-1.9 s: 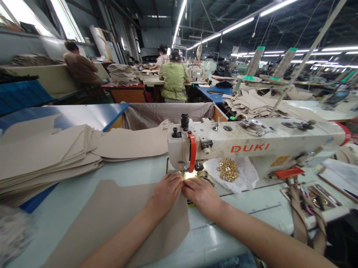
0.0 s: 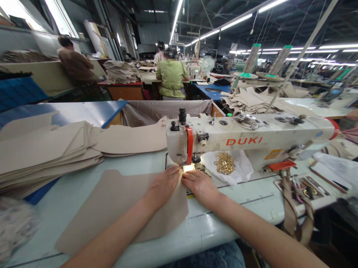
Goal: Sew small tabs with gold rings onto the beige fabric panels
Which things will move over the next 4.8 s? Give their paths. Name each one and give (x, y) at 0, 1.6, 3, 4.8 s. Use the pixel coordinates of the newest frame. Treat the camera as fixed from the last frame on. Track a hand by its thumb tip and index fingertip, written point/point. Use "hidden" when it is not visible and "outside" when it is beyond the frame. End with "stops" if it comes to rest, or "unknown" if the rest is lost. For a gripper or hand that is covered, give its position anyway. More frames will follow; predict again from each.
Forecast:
beige fabric panel: (129, 208) (114, 230) (135, 139) (128, 143)
right hand: (183, 186)/(182, 183) (178, 198)/(177, 197) unknown

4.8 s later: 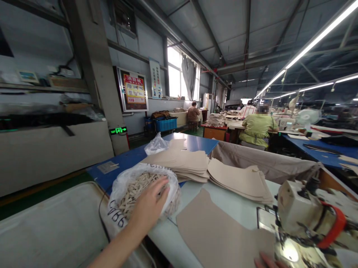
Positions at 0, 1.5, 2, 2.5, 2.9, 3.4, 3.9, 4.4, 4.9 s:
beige fabric panel: hidden hidden hidden (211, 242) (213, 234) stops
small beige fabric tab: hidden hidden (148, 185) (161, 188) (245, 259) outside (261, 227) (264, 227) (270, 237)
small gold ring: hidden hidden hidden hidden hidden hidden hidden outside (307, 263)
left hand: (167, 188)/(169, 181) (148, 191)/(150, 195) (145, 191)/(150, 188) (162, 188)/(162, 185) (239, 261)/(238, 264) (276, 266)/outside (263, 230)/(261, 232) (266, 231)/(264, 232) (269, 239)/(270, 244)

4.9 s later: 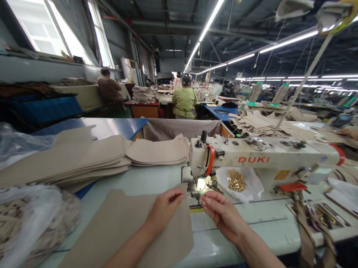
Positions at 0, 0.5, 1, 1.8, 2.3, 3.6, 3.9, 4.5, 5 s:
small beige fabric tab: (184, 194) (186, 201) (186, 199) (186, 198) (186, 196) (182, 205) (186, 207) (187, 200) (188, 200)
small gold ring: (201, 198) (192, 196) (190, 198) (188, 198) (188, 196) (184, 203) (183, 207) (185, 200) (187, 200)
left hand: (183, 196)/(185, 198) (185, 202)/(187, 206) (184, 202)/(185, 206) (183, 201)/(186, 205) (184, 200)/(187, 203) (186, 206)/(183, 205) (182, 209)/(182, 205) (187, 204)/(189, 202) (187, 202)/(189, 205)
right hand: (207, 201)/(207, 196) (196, 201)/(190, 198) (193, 202)/(187, 195) (191, 199)/(187, 197) (190, 198)/(183, 195) (183, 203)/(187, 202) (182, 214)/(186, 207) (188, 203)/(189, 207) (190, 203)/(188, 201)

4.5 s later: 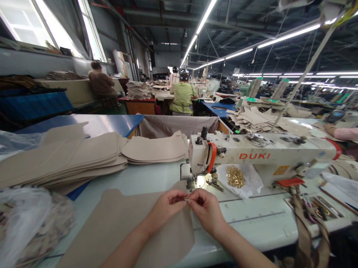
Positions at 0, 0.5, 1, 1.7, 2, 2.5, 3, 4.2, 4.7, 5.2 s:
beige fabric panel: (133, 228) (133, 228) (133, 228) (135, 229) (142, 231) (142, 232) (142, 232) (141, 230) (142, 230) (150, 219)
small beige fabric tab: (187, 199) (188, 198) (188, 200) (194, 198) (192, 196) (194, 194) hidden hidden hidden hidden
left hand: (187, 202)/(189, 200) (187, 201)/(189, 203) (187, 202)/(190, 204) (182, 200)/(184, 189) (188, 202)/(190, 190) (193, 196)/(195, 201) (193, 195)/(195, 200) (195, 194)/(196, 200) (194, 195)/(196, 200) (196, 188)/(199, 191)
right hand: (189, 201)/(190, 205) (191, 201)/(188, 199) (189, 202)/(189, 203) (195, 200)/(196, 201) (194, 197)/(195, 198) (193, 196)/(194, 197) (206, 223)/(202, 223) (196, 214)/(195, 215) (195, 208)/(194, 205) (197, 200)/(197, 199)

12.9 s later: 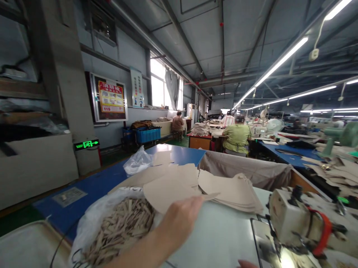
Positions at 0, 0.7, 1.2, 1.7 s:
beige fabric panel: (173, 188) outside outside outside
left hand: (195, 207)/(205, 205) outside/(224, 267) outside/(224, 245) unknown

